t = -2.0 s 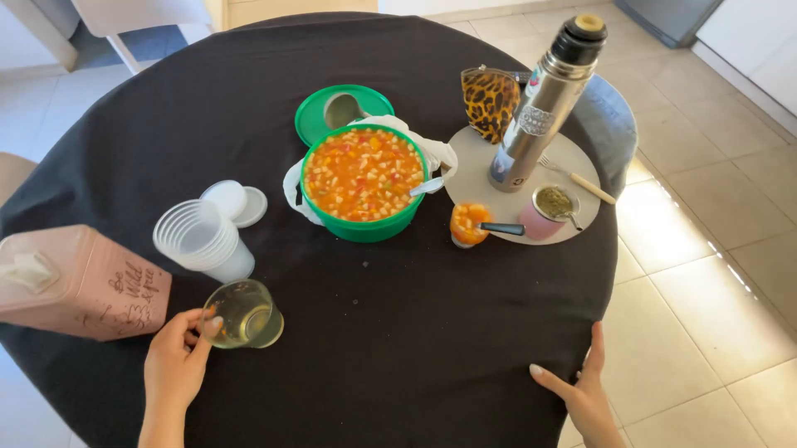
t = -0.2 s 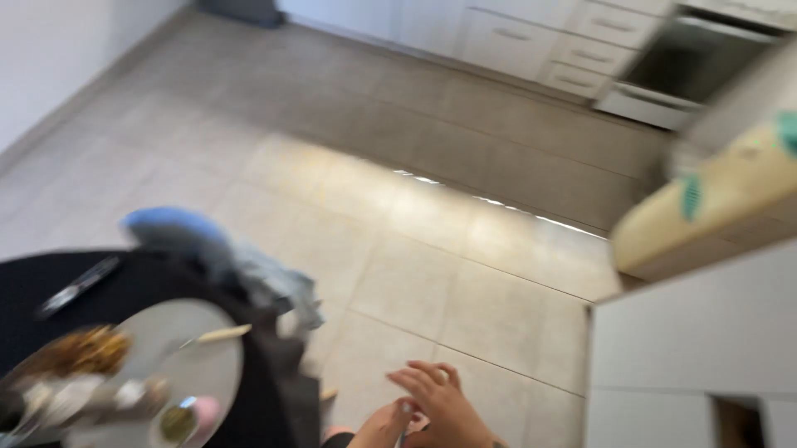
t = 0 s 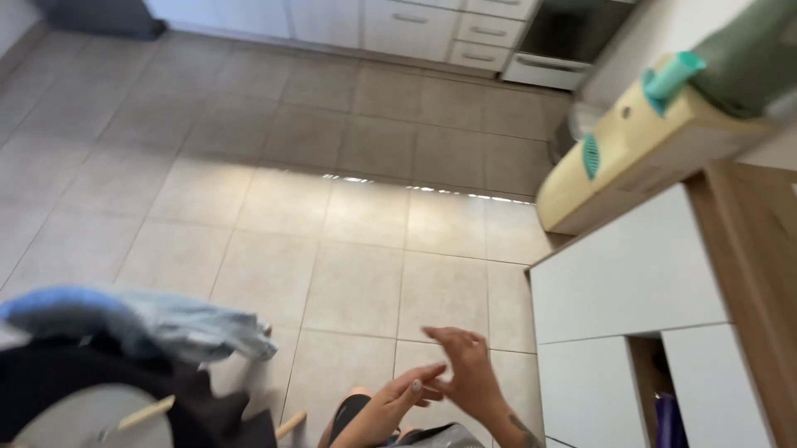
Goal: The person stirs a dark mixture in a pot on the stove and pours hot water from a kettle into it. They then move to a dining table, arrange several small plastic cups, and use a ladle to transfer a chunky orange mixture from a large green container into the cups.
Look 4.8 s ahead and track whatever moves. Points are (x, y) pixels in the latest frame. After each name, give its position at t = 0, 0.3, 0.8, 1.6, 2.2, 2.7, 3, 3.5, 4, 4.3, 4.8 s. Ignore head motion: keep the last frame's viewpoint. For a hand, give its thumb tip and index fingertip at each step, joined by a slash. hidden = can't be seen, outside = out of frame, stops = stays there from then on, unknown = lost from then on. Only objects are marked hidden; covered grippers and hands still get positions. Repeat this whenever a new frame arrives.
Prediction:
left hand: (420, 382)/(442, 372) (364, 282)/(364, 308) (478, 119)/(470, 120) (438, 66)/(434, 73) outside outside outside outside stops
right hand: (425, 370)/(425, 332) (509, 288)/(507, 306) (438, 114)/(429, 109) outside outside outside outside outside outside outside outside

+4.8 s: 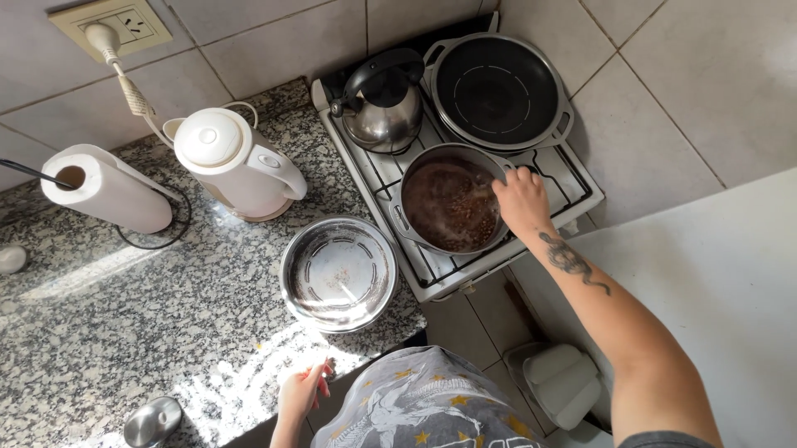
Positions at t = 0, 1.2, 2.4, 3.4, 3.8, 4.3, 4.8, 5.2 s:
metal spoon with cream handle: (496, 189) (479, 203) (492, 222) (501, 232) (501, 236) (505, 220) (447, 213) (473, 206)
left hand: (325, 364)/(330, 389) (323, 363)/(331, 385) (324, 362)/(332, 386) (440, 229)/(441, 225) (455, 220)/(450, 218) (539, 369)/(534, 375) outside (312, 376)/(327, 372)
right hand: (511, 193)/(501, 191) (501, 207)/(491, 201) (526, 226)/(510, 222) (534, 246)/(522, 238) (534, 251)/(521, 242) (536, 238)/(524, 226) (471, 209)/(454, 204) (499, 205)/(482, 199)

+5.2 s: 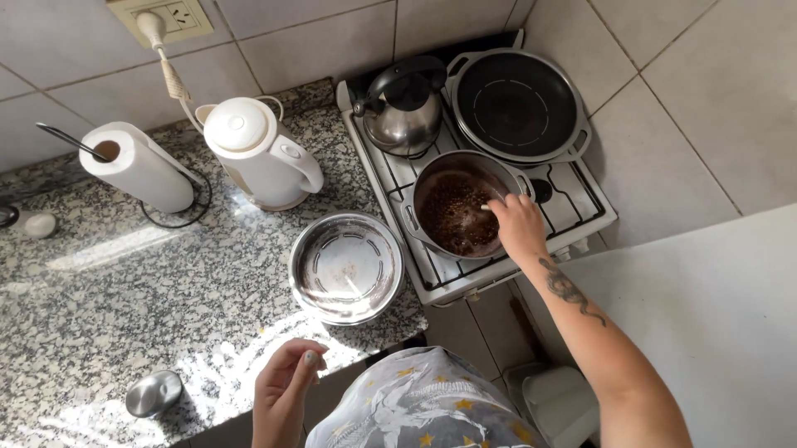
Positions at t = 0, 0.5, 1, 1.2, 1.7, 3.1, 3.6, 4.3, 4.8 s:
metal spoon with cream handle: (483, 209) (451, 211) (491, 195) (524, 221) (522, 224) (375, 279) stops
white electric kettle: (260, 153) (260, 153) (260, 153) (260, 153) (260, 153) (254, 154) (282, 118) (576, 260) (554, 263)
left hand: (312, 354)/(327, 353) (326, 358)/(342, 358) (333, 356)/(348, 358) (360, 357)/(374, 360) outside outside/(260, 438) (243, 440)/(252, 427) (312, 358)/(318, 351) (313, 364)/(319, 356)
right hand: (510, 212)/(493, 205) (477, 213)/(459, 208) (526, 215)/(505, 201) (557, 238)/(534, 226) (548, 252)/(543, 239) (297, 183)/(313, 151) (335, 125)/(342, 106) (578, 230)/(602, 203) (535, 233)/(556, 205)

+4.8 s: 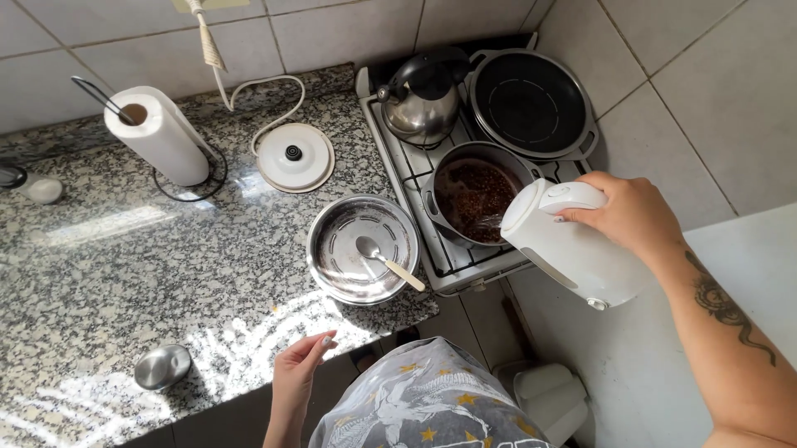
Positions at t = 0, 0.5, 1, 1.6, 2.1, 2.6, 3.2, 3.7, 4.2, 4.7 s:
white electric kettle: (575, 243) (579, 210) (597, 237) (610, 158) (332, 111) (289, 127) (307, 119) (310, 142) stops
left hand: (329, 339)/(334, 333) (325, 341)/(330, 335) (334, 332)/(339, 326) (335, 328)/(340, 322) (280, 387)/(287, 377) (248, 444)/(258, 428) outside outside outside outside
right hand: (556, 215)/(575, 191) (566, 181)/(588, 157) (587, 203)/(609, 186) (689, 158)/(710, 176) (372, 134)/(383, 105) (332, 145)/(339, 126) (358, 117)/(361, 105) (314, 246)/(325, 238) (299, 404)/(314, 393) outside

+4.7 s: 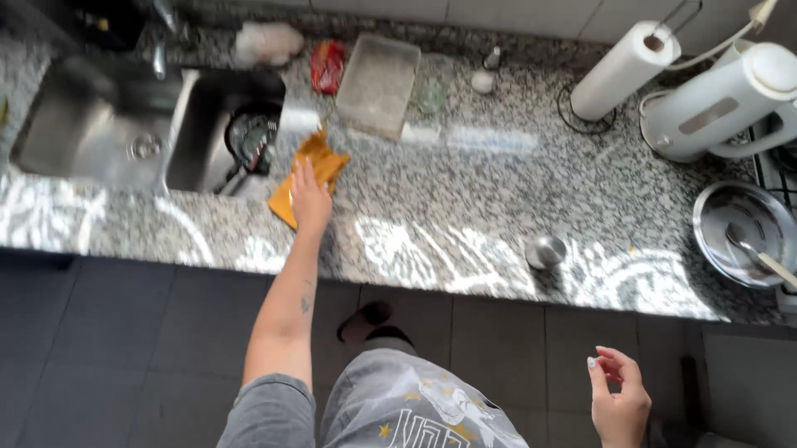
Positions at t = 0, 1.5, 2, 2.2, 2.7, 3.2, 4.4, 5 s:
red food packet: (327, 67) (328, 64) outside outside outside outside (227, 33) (276, 80)
orange cloth: (309, 182) (311, 134) stops
left hand: (325, 186)/(309, 162) (338, 68)/(318, 59) (268, 15)/outside (229, 5)/outside outside (197, 2)/outside (239, 42)/(215, 25) (284, 81)/(266, 74)
right hand: (593, 360)/(598, 351) (425, 240)/(423, 234) (422, 241)/(421, 234) (417, 235)/(414, 229) (415, 241)/(414, 229) (415, 241)/(414, 229) (414, 244)/(412, 233) (414, 243)/(411, 235)

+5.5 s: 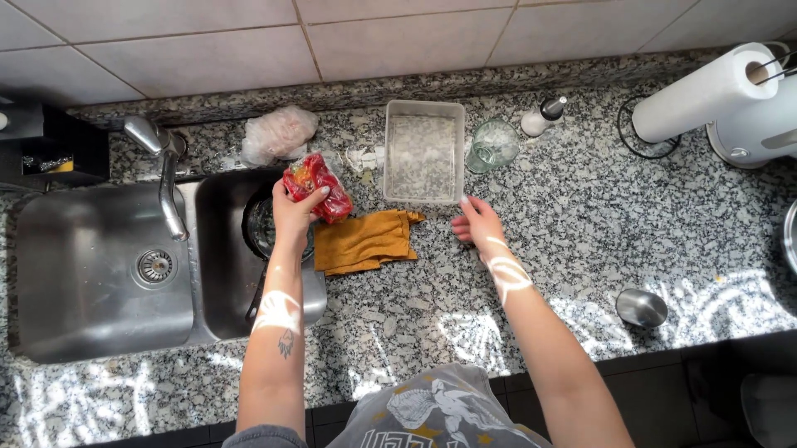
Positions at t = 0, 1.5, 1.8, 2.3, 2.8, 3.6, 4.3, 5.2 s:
red food packet: (318, 188) (376, 149) (376, 149) (376, 149) hidden hidden hidden hidden
clear rectangular plastic container: (423, 153) (395, 150) (395, 150) (395, 150) hidden hidden hidden hidden
orange cloth: (366, 241) (366, 241) (371, 237) (426, 276) hidden hidden hidden hidden
left hand: (328, 186)/(295, 176) (361, 202)/(357, 201) (361, 252)/(366, 236) (515, 341)/(536, 323) outside outside outside outside
right hand: (464, 202)/(468, 201) (526, 320)/(527, 297) (549, 368)/(545, 349) outside outside outside outside outside

